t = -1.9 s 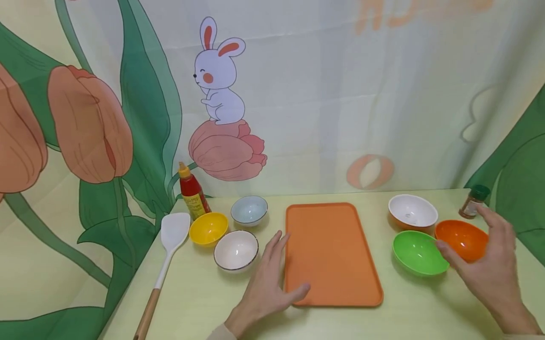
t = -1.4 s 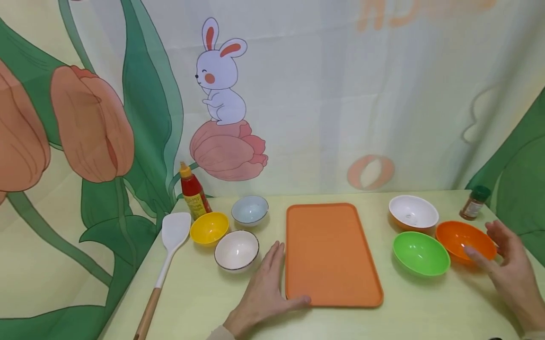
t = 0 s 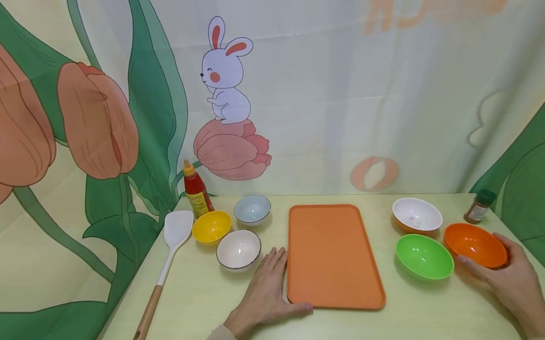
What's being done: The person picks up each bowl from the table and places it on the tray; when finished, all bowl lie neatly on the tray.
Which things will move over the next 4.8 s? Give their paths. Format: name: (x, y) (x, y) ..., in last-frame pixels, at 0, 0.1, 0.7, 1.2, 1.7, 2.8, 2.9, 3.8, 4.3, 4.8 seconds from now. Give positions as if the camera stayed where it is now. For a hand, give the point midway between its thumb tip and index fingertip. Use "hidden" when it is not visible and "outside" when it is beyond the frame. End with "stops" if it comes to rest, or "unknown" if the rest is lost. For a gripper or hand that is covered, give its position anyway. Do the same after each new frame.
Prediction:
orange plastic bowl: (475, 247) (476, 247) (471, 233) (426, 210) (382, 198) (316, 196) (311, 197) (300, 206) stops
right hand: (466, 238) (467, 238) (457, 225) (417, 203) (377, 193) (315, 192) (311, 193) (300, 201) (301, 201) (308, 188)

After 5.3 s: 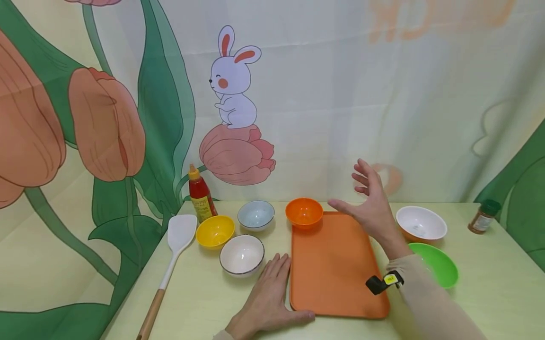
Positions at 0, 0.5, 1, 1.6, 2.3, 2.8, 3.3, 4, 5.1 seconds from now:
green plastic bowl: (433, 265) (433, 265) (433, 265) (433, 265) (430, 265) (411, 263) (383, 246) (359, 211) (346, 213)
right hand: (339, 179) (399, 191) (434, 228) (425, 253) (421, 257) (403, 255) (377, 240) (355, 208) (343, 209)

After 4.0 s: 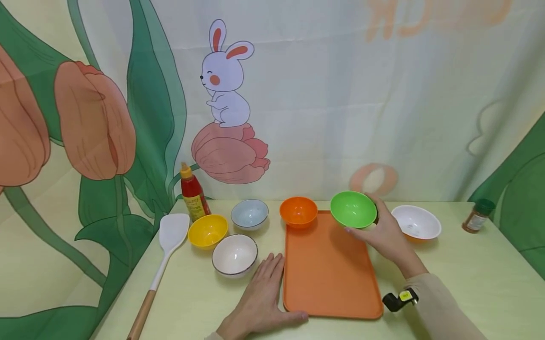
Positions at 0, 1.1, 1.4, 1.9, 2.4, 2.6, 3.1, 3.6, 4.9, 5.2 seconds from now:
green plastic bowl: (353, 211) (340, 212) stops
white bowl with orange outside: (416, 224) (416, 224) (416, 224) (416, 224) (416, 224) (416, 224) (416, 224) (417, 224) (383, 223) (368, 233)
right hand: (350, 207) (338, 209) (338, 207) (352, 195) (385, 188) (400, 190) (413, 207) (410, 219) (377, 219) (364, 229)

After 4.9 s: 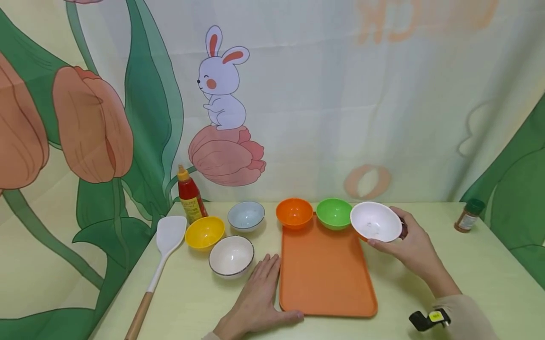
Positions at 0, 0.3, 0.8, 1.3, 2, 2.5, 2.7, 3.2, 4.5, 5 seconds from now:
white bowl with orange outside: (376, 223) (362, 233) (350, 247) (346, 248) stops
right hand: (371, 219) (359, 229) (347, 240) (344, 241) (349, 235) (362, 223) (364, 222) (369, 219) (355, 279) (355, 280)

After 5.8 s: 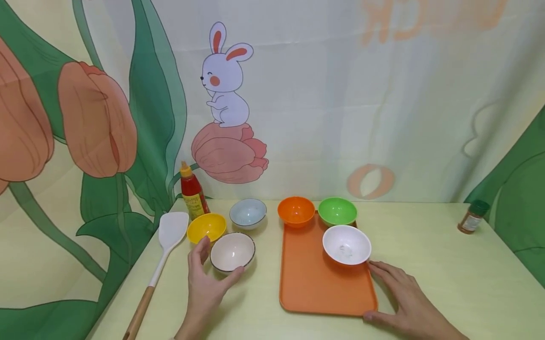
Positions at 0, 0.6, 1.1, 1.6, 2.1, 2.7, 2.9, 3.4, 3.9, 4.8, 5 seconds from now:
cream bowl with dark rim: (232, 253) (232, 254) (233, 253) (256, 250) (281, 237) (298, 240) (301, 241) (300, 242) stops
left hand: (230, 245) (236, 248) (236, 247) (256, 242) (280, 231) (293, 234) (295, 235) (294, 236) (283, 219) (212, 210) (209, 216)

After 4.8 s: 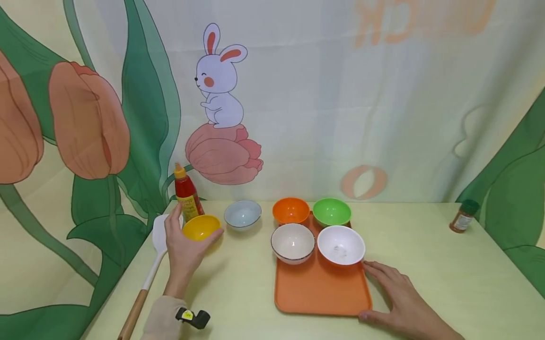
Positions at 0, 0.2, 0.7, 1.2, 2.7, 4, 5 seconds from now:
yellow plastic bowl: (201, 230) (201, 230) (201, 231) (203, 232) (287, 236) (351, 286) (351, 289)
left hand: (206, 211) (203, 218) (202, 224) (204, 227) (283, 229) (342, 275) (336, 262)

